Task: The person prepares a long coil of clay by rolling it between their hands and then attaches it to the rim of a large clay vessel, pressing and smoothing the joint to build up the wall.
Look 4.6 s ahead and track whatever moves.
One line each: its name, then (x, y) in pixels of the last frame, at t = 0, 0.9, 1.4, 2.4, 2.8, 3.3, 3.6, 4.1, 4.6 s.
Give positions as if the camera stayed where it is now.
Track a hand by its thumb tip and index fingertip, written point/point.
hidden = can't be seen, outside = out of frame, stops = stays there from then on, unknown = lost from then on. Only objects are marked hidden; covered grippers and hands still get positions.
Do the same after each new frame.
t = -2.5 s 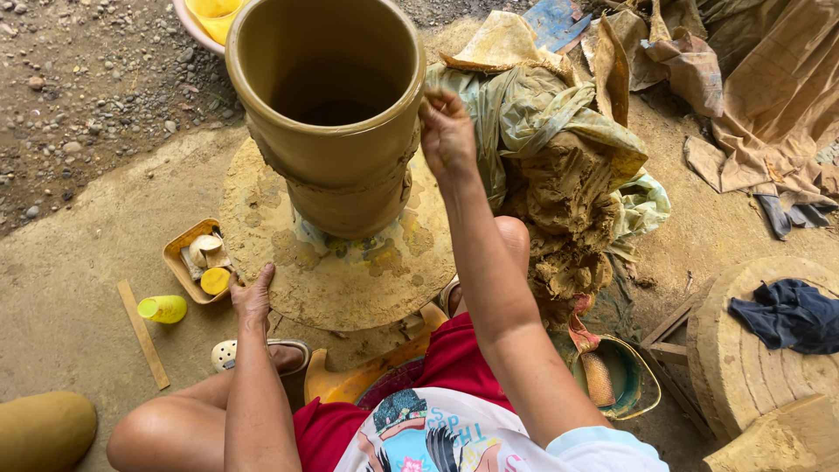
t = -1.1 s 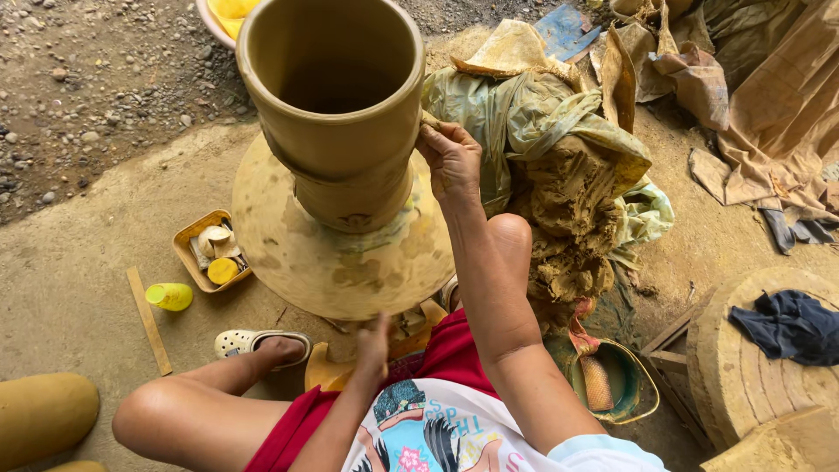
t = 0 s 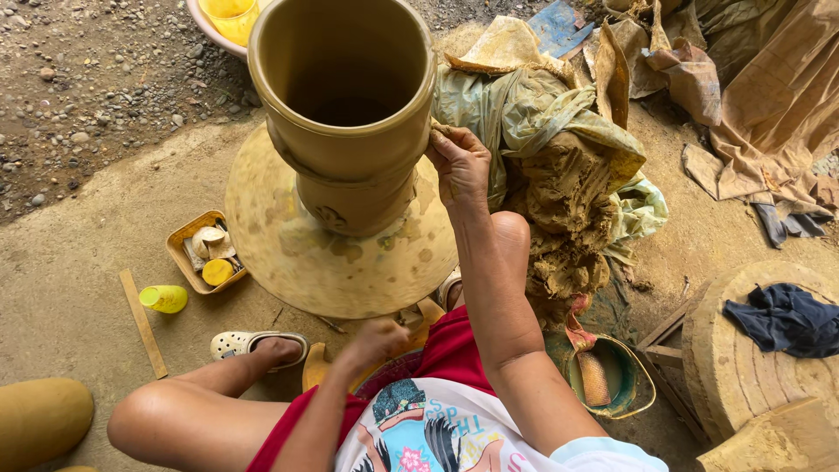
small lump of clay: (435, 127) (431, 163) (427, 100) (434, 117) (439, 120) (433, 142) (430, 135) (424, 125) (424, 131)
left hand: (406, 333)/(405, 339) (344, 306)/(335, 306) (342, 315)/(349, 316) (286, 297)/(285, 303) (293, 286)/(281, 293) (331, 298)/(324, 310) (273, 284)/(249, 299) (347, 303)/(352, 301) (418, 322)/(419, 320)
right hand: (439, 132)/(441, 128) (434, 150)/(439, 147) (429, 111)/(419, 92) (430, 130)/(429, 113) (435, 133)/(435, 116) (431, 147)/(431, 136) (449, 132)/(442, 97) (424, 146)/(422, 111) (420, 161)/(421, 125)

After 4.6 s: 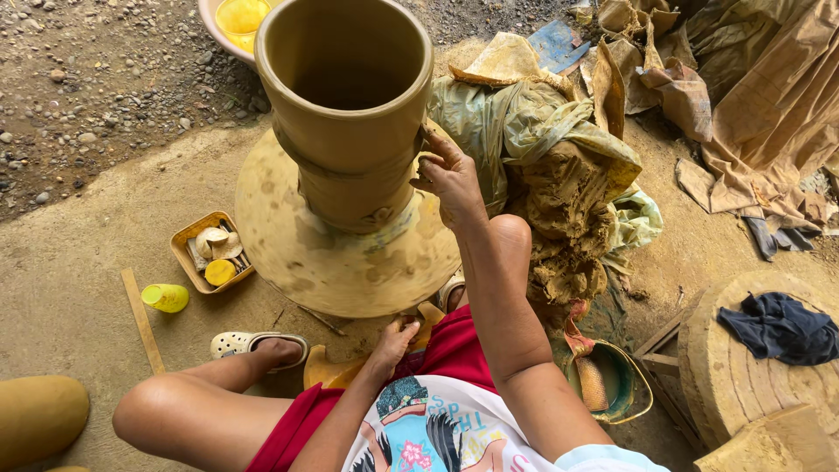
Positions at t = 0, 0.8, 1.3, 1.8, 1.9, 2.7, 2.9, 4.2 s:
tall clay vessel: (347, 111) (356, 112) (361, 114) (358, 115) (358, 115) (349, 111) (346, 112) (363, 121)
small lump of clay: (426, 134) (433, 134) (434, 138) (430, 132) (430, 134) (432, 132) (431, 133) (473, 163)
thin stick tool: (404, 323) (409, 323) (243, 265) hidden hidden hidden hidden hidden
left hand: (417, 323)/(418, 322) (417, 330)/(411, 320) (251, 253)/(206, 263) (388, 308)/(388, 308) (414, 319)/(417, 320) (418, 325)/(420, 325) (418, 326)/(419, 325) (301, 282)/(265, 294)
right hand: (423, 161)/(423, 129) (426, 165)/(430, 131) (427, 166)/(434, 130) (424, 158)/(430, 122) (423, 161)/(426, 126) (429, 150)/(432, 126) (427, 157)/(432, 133) (472, 154)/(471, 153)

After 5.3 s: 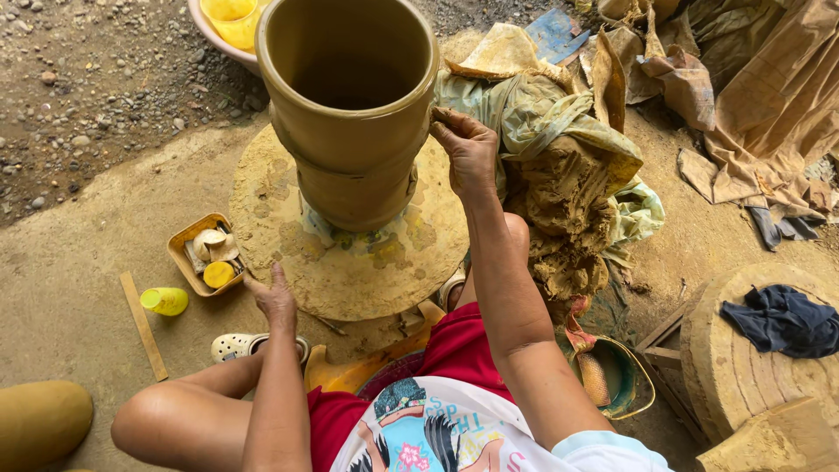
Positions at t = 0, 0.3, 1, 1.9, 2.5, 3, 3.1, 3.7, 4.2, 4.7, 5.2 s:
tall clay vessel: (350, 109) (354, 111) (344, 109) (344, 110) (342, 109) (340, 108) (337, 111) (341, 109) (331, 112) (330, 117) (337, 110)
small lump of clay: (435, 115) (445, 153) (429, 138) (440, 124) (431, 99) (444, 113) (435, 109) (430, 130) (450, 143) (431, 103) (429, 96)
thin stick tool: (245, 271) (253, 277) (270, 290) (245, 268) (262, 287) (265, 289) (265, 289) (269, 290) (252, 270) (243, 266) (243, 268)
left hand: (277, 264)/(240, 271) (307, 280)/(265, 302) (298, 283)/(262, 292) (272, 262)/(239, 266) (283, 275)/(254, 286) (312, 292)/(284, 303) (299, 290)/(270, 303) (290, 279)/(268, 288) (272, 264)/(247, 270) (259, 257)/(243, 259) (259, 258)/(244, 258)
right hand: (435, 124)/(437, 110) (449, 162)/(446, 149) (432, 150)/(437, 135) (438, 119)/(442, 115) (429, 100)/(431, 96) (445, 115)/(451, 102) (442, 105)/(443, 96) (428, 142)/(422, 135) (447, 138)/(449, 129) (430, 99)/(435, 89) (428, 99)/(427, 89)

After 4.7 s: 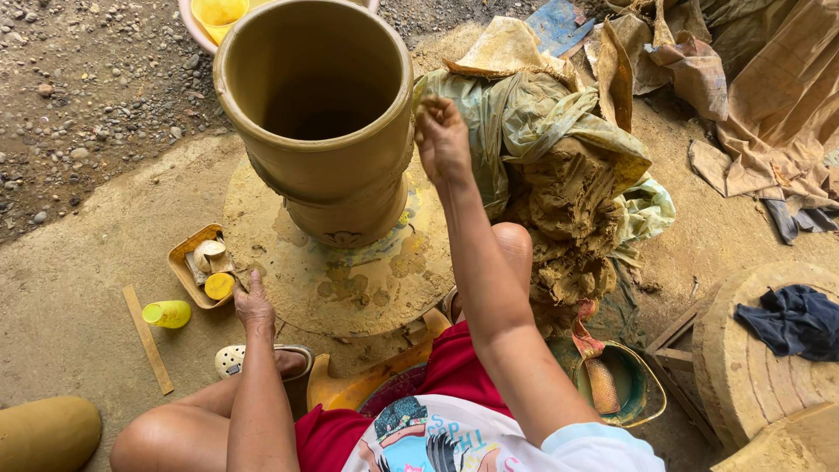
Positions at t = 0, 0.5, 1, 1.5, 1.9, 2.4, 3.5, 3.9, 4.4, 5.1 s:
tall clay vessel: (323, 123) (324, 124) (322, 126) (328, 119) (323, 127) (325, 128) (330, 130) (344, 131) (346, 129) (336, 128)
small lump of clay: (423, 111) (420, 106) (416, 150) (439, 120) (418, 125) (418, 137) (424, 143) (434, 144) (430, 148) (420, 152)
thin stick tool: (239, 279) (239, 282) (249, 291) (271, 310) (276, 317) (245, 294) (362, 329) (401, 341) stops
left hand: (254, 270)/(239, 272) (255, 271)/(240, 271) (266, 284)/(251, 296) (287, 297)/(263, 310) (292, 302)/(266, 309) (263, 283)/(239, 294) (294, 301)/(296, 320) (408, 343)/(412, 341) stops
right hand: (422, 108)/(428, 97) (420, 109)/(418, 99) (414, 158)/(414, 149) (440, 112)/(438, 112) (417, 122)/(415, 121) (421, 142)/(423, 131) (419, 156)/(420, 136) (428, 158)/(430, 137) (423, 162)/(427, 137) (420, 162)/(419, 139)

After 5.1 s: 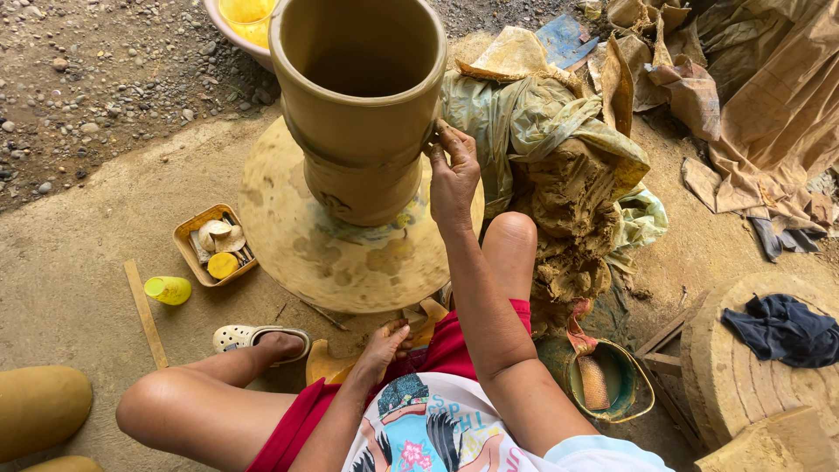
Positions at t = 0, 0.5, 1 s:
right hand: (436, 142)/(436, 120) (430, 147)/(430, 126) (430, 159)/(432, 133)

